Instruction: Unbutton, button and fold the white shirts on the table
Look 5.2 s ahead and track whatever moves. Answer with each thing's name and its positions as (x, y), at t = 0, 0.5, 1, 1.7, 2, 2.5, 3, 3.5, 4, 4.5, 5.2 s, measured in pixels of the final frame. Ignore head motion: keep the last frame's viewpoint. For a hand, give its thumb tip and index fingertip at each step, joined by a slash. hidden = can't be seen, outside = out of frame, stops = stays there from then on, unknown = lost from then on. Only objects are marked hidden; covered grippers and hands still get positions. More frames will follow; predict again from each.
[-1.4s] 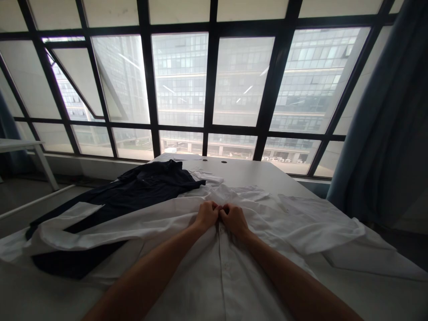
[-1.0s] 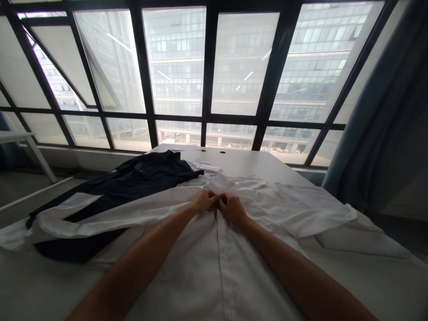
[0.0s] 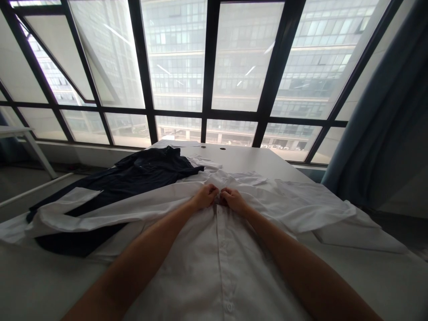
left hand: (218, 191)/(218, 195) (218, 200)/(228, 197) (223, 199)/(226, 202) (208, 180)/(209, 184) (206, 176)/(202, 179) (207, 194)/(212, 197) (215, 195)/(212, 198) (212, 197)/(213, 204) (203, 190)/(201, 185) (221, 194)/(222, 187) (207, 187)/(201, 190)
right hand: (221, 195)/(222, 199) (227, 196)/(229, 198) (235, 191)/(231, 184) (240, 186)/(238, 187) (238, 191)/(234, 185) (222, 180)/(224, 188) (221, 182)/(224, 190) (226, 178)/(226, 186) (233, 191)/(233, 191) (233, 183)/(231, 183) (241, 193)/(237, 186)

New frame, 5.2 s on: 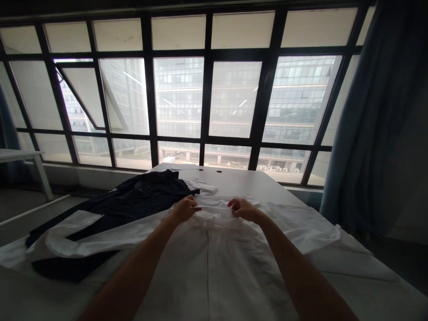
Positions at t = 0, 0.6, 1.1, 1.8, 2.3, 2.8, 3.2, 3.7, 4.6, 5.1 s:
left hand: (201, 209)/(196, 212) (200, 199)/(194, 208) (199, 200)/(193, 206) (207, 211)/(208, 204) (209, 205)/(207, 206) (206, 201)/(206, 201) (222, 219)/(219, 219) (222, 219)/(217, 216) (221, 218)/(222, 215) (223, 222)/(223, 224)
right hand: (232, 215)/(228, 208) (222, 212)/(229, 216) (231, 213)/(232, 208) (232, 214)/(225, 205) (231, 213)/(225, 204) (230, 226)/(220, 212) (230, 215)/(222, 198) (227, 210)/(223, 196) (225, 203)/(222, 201) (224, 198)/(226, 201)

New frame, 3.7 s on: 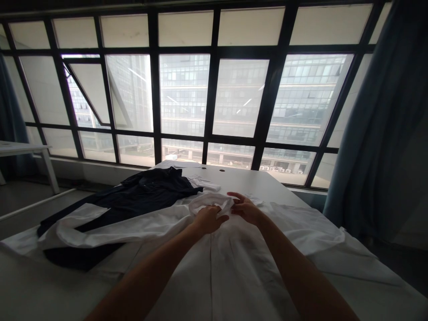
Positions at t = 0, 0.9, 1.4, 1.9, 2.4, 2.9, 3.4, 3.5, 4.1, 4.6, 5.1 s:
white long-sleeved button-up shirt: (213, 265) (213, 265) (213, 265) (212, 266) (213, 265) (212, 265) (212, 262) (212, 262) (212, 260) (213, 238) (216, 235)
left hand: (226, 217)/(221, 214) (226, 216)/(226, 214) (227, 220)/(227, 222) (218, 207)/(218, 202) (212, 204)/(211, 205) (212, 207)/(209, 210) (204, 199)/(200, 205) (205, 197)/(200, 206) (202, 199)/(197, 202) (206, 185)/(200, 185) (208, 191)/(207, 186)
right hand: (232, 208)/(228, 195) (230, 201)/(226, 199) (229, 197)/(231, 199) (227, 204)/(219, 201) (224, 206)/(221, 207) (221, 206)/(222, 211) (233, 204)/(237, 211) (232, 201)/(237, 210) (233, 219)/(229, 209) (232, 192)/(234, 195) (232, 196)/(234, 191)

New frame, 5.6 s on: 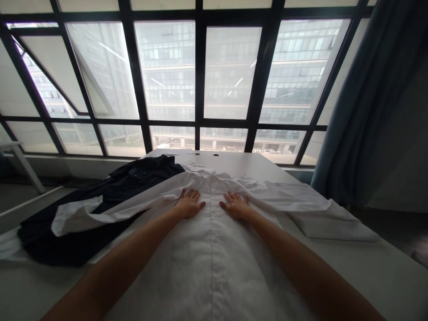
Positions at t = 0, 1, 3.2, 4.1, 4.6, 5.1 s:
white long-sleeved button-up shirt: (213, 232) (212, 216) (218, 220) (215, 219) (213, 222) (213, 225)
left hand: (205, 201)/(201, 194) (210, 198)/(209, 190) (231, 214)/(226, 219) (171, 200)/(167, 193) (167, 205)/(161, 207) unknown
right hand: (220, 201)/(224, 193) (215, 199)/(217, 192) (256, 205)/(252, 215) (247, 226)/(249, 231) (241, 227)/(233, 224) (258, 222)/(257, 219)

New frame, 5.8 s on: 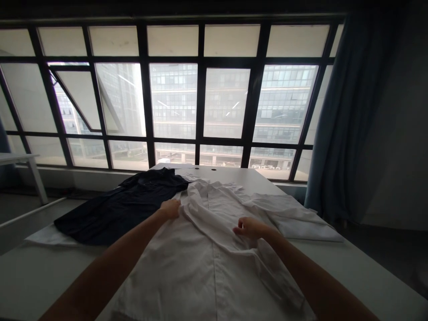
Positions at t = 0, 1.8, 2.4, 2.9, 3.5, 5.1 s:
white long-sleeved button-up shirt: (213, 238) (189, 214) (189, 212) (198, 216) (212, 219) (212, 219)
left hand: (177, 214)/(179, 206) (171, 205)/(173, 205) (170, 203)/(171, 203) (168, 205)/(170, 207) (182, 195)/(177, 198) (195, 200)/(192, 194)

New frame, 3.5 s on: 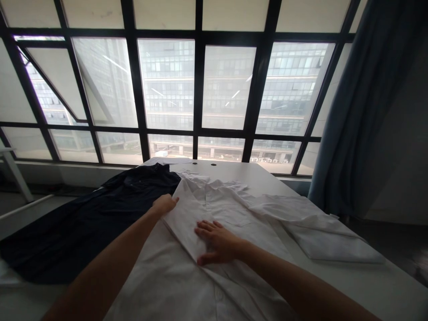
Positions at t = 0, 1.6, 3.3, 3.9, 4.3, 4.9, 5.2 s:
white long-sleeved button-up shirt: (214, 237) (215, 237) (213, 250) (211, 240) (210, 240) (212, 246) (212, 247)
left hand: (176, 199)/(170, 202) (192, 204)/(188, 196) (187, 194)/(197, 200) (236, 204)/(227, 194) (220, 179)/(215, 168) (186, 264)/(182, 257) (191, 262)/(188, 247)
right hand: (197, 267)/(192, 230) (204, 256)/(201, 234) (227, 240)/(231, 239) (242, 228)/(236, 225) (252, 217)/(247, 220) (259, 214)/(254, 214) (256, 215)/(252, 214)

